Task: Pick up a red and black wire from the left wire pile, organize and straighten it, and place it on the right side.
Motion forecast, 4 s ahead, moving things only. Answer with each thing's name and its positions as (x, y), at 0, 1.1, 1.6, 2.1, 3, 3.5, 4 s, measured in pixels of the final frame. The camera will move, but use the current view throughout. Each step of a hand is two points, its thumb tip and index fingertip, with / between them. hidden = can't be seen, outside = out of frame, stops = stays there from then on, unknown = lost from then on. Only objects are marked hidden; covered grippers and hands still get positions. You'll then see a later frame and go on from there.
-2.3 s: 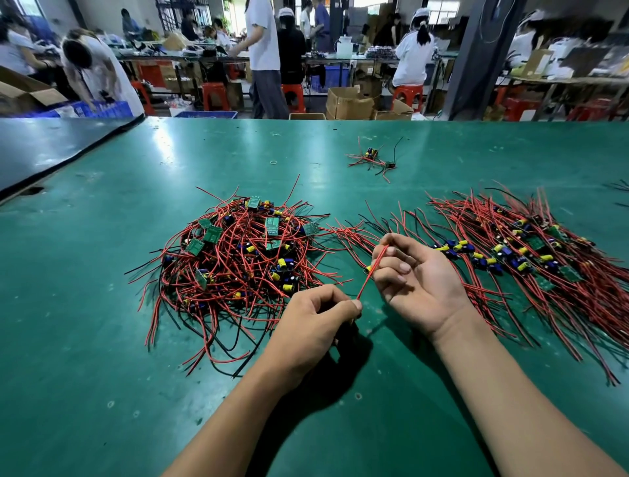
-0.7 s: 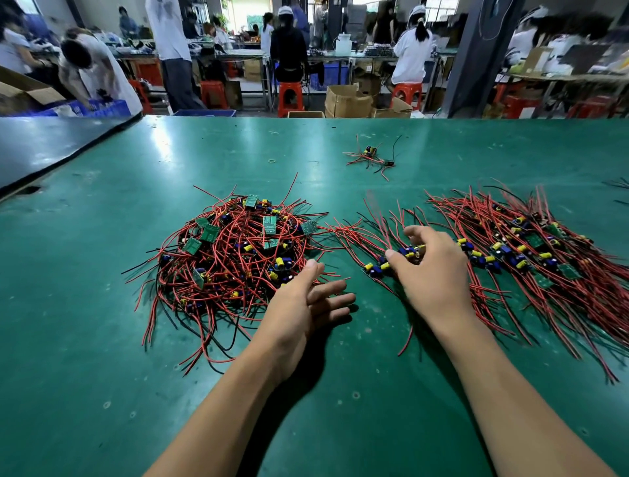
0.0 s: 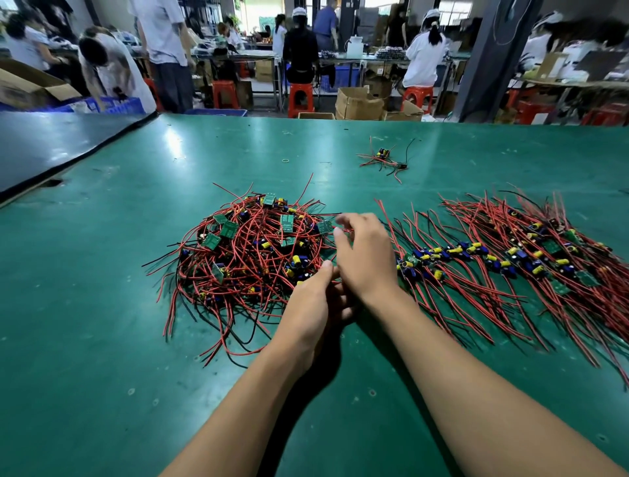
circuit module with red and black wires: (325, 226) (365, 279) (358, 298) (361, 306) (365, 315) (364, 326) (350, 316)
left hand: (329, 262)/(354, 269) (361, 263)/(375, 276) unknown
right hand: (338, 231)/(337, 218) (367, 267)/(357, 272) (355, 273)/(342, 267) (361, 279)/(357, 283) (362, 277)/(355, 286) (388, 250)/(392, 260) (367, 284)/(354, 278)

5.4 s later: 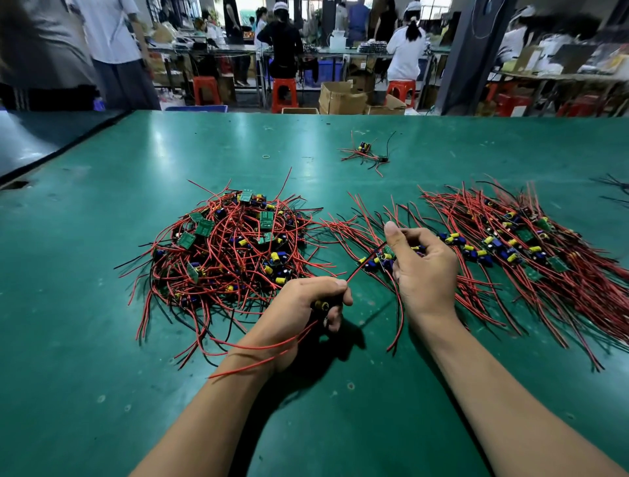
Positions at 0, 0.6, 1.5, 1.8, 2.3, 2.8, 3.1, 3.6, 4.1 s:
circuit module with red and black wires: (325, 305) (339, 315) (346, 319) (337, 300) (311, 269) (350, 252) (342, 282) (351, 296) (346, 307)
left hand: (347, 285)/(351, 303) (350, 288)/(357, 310) (360, 295)/(365, 317) (339, 268)/(352, 279) (314, 248)/(309, 245) (343, 273)/(346, 257) (343, 264)/(357, 275) (353, 279)/(356, 280) (355, 288)/(365, 287)
right hand: (389, 223)/(392, 243) (361, 249)/(352, 263) (404, 220)/(392, 241) (397, 218)/(376, 238) (309, 302)/(330, 295) (354, 243)/(364, 258) (338, 261)/(338, 272) (350, 267)/(339, 264) (341, 272)/(338, 275)

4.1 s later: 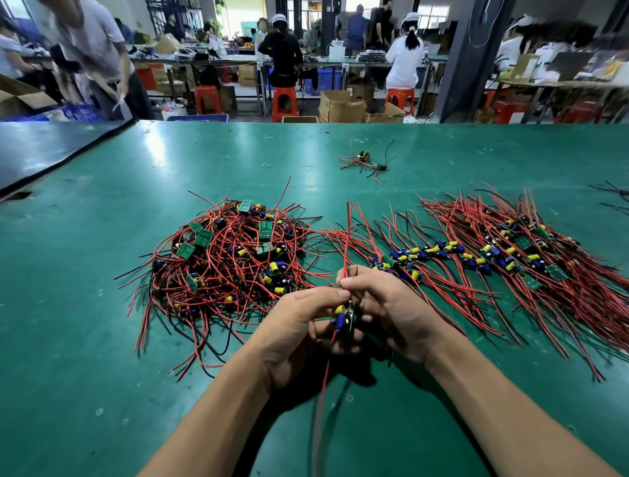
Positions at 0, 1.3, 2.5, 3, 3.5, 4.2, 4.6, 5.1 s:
circuit module with red and black wires: (344, 317) (343, 326) (341, 325) (346, 338) (352, 293) (382, 267) (394, 256) (394, 256)
circuit module with red and black wires: hidden hidden hidden hidden hidden (282, 280) (295, 279) (307, 277)
left hand: (353, 298)/(363, 297) (359, 311)/(355, 312) (352, 306)/(348, 310) (364, 318)/(359, 323) (294, 254)/(332, 263) (299, 283)/(271, 247) (294, 282)/(293, 264) (320, 276)/(315, 273)
right hand: (338, 281)/(335, 284) (379, 241)/(378, 261) (346, 262)/(341, 282) (390, 238)/(387, 262) (363, 245)/(357, 261) (346, 281)/(344, 269) (357, 281)/(357, 283) (342, 277)/(343, 279)

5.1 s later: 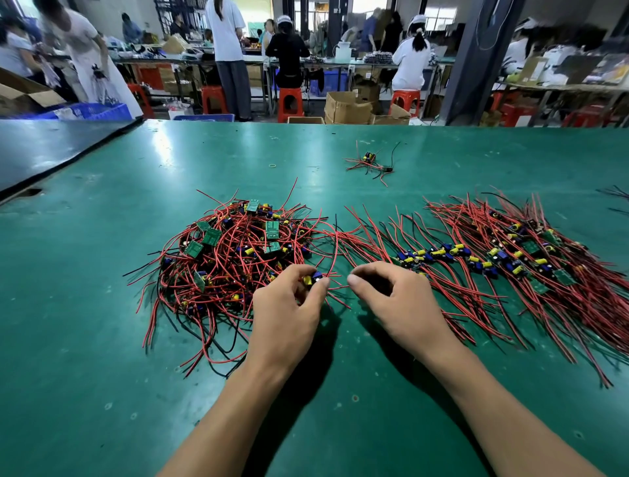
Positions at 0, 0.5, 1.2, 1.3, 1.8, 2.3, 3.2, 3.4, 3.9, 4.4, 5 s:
circuit module with red and black wires: (313, 278) (354, 273) (349, 298) (352, 300) (365, 318) (346, 323) (348, 327) (354, 336) (361, 341) (334, 322) (347, 330)
left hand: (327, 277)/(322, 274) (310, 267)/(304, 275) (342, 270)/(350, 287) (353, 277)/(353, 287) (357, 302)/(366, 303) (351, 293)/(359, 309) (362, 305)/(370, 324) (370, 315)/(377, 333) (375, 316)/(381, 336) (355, 294)/(363, 317) (367, 308)/(371, 330)
right hand: (348, 278)/(350, 281) (363, 257)/(350, 267) (352, 277)/(345, 291) (352, 275)/(343, 288) (361, 264)/(353, 273) (349, 289)/(341, 286) (363, 260)/(368, 273) (383, 246)/(387, 256) (405, 234)/(403, 248) (343, 282)/(337, 285) (400, 238)/(404, 253)

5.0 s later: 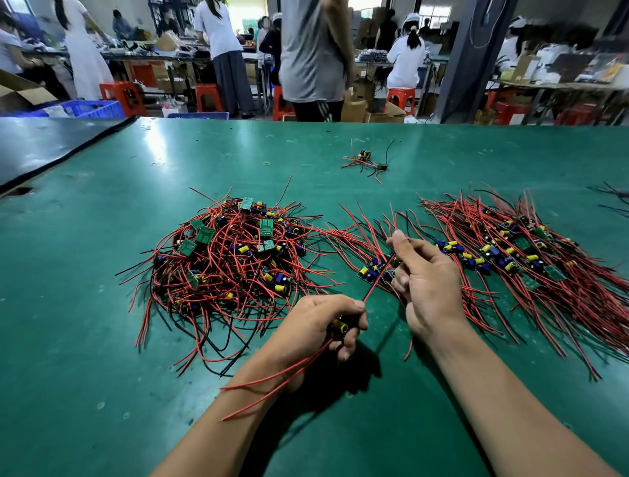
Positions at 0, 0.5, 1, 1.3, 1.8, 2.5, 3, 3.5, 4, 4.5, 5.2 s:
circuit module with red and black wires: (342, 326) (344, 302) (330, 273) (333, 261) (351, 298) (342, 315) (348, 331) (350, 338) (345, 322) (346, 334) (346, 300)
left hand: (361, 304)/(365, 326) (333, 270)/(355, 282) (324, 262)/(331, 254) (330, 280)/(328, 253) (348, 285)/(354, 288) (346, 295)/(352, 295) (361, 316)/(365, 322) (364, 319)/(369, 327) (354, 304)/(362, 310) (363, 316)/(369, 324) (311, 259)/(346, 280)
right hand: (394, 234)/(398, 249) (387, 239)/(373, 251) (318, 292)/(338, 304) (348, 253)/(350, 277) (342, 283)/(350, 284) (341, 279)/(329, 287) (372, 250)/(366, 269) (393, 237)/(391, 259) (359, 257)/(351, 276) (394, 237)/(390, 256) (378, 238)/(358, 255)

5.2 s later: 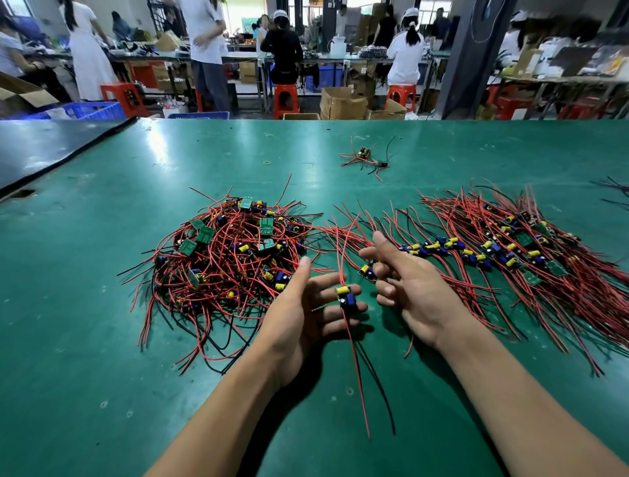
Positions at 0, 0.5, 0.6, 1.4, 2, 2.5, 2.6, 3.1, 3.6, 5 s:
circuit module with red and black wires: (346, 297) (380, 262) (396, 253) (396, 253) (396, 253) hidden hidden hidden hidden hidden
circuit module with red and black wires: (266, 244) (266, 244) (266, 244) (266, 244) (266, 244) (278, 251) (308, 254) (345, 287) (351, 276) (392, 229)
circuit module with red and black wires: hidden hidden hidden hidden hidden hidden hidden (316, 290) (327, 284) (297, 254)
left hand: (311, 256)/(346, 277) (315, 260)/(322, 253) (307, 268)/(300, 250) (310, 283)/(313, 276) (319, 289)/(327, 291) (298, 261)/(310, 269) (307, 263)/(306, 266) (317, 274)/(317, 269) (318, 277)/(315, 270) (294, 257)/(302, 255)
right hand: (377, 235)/(358, 252) (366, 263)/(370, 249) (379, 256)/(390, 238) (337, 289)/(343, 254) (342, 275)/(336, 278) (386, 260)/(385, 265) (404, 252)/(407, 256) (340, 269)/(350, 281) (349, 255)/(344, 265) (399, 226)/(372, 224)

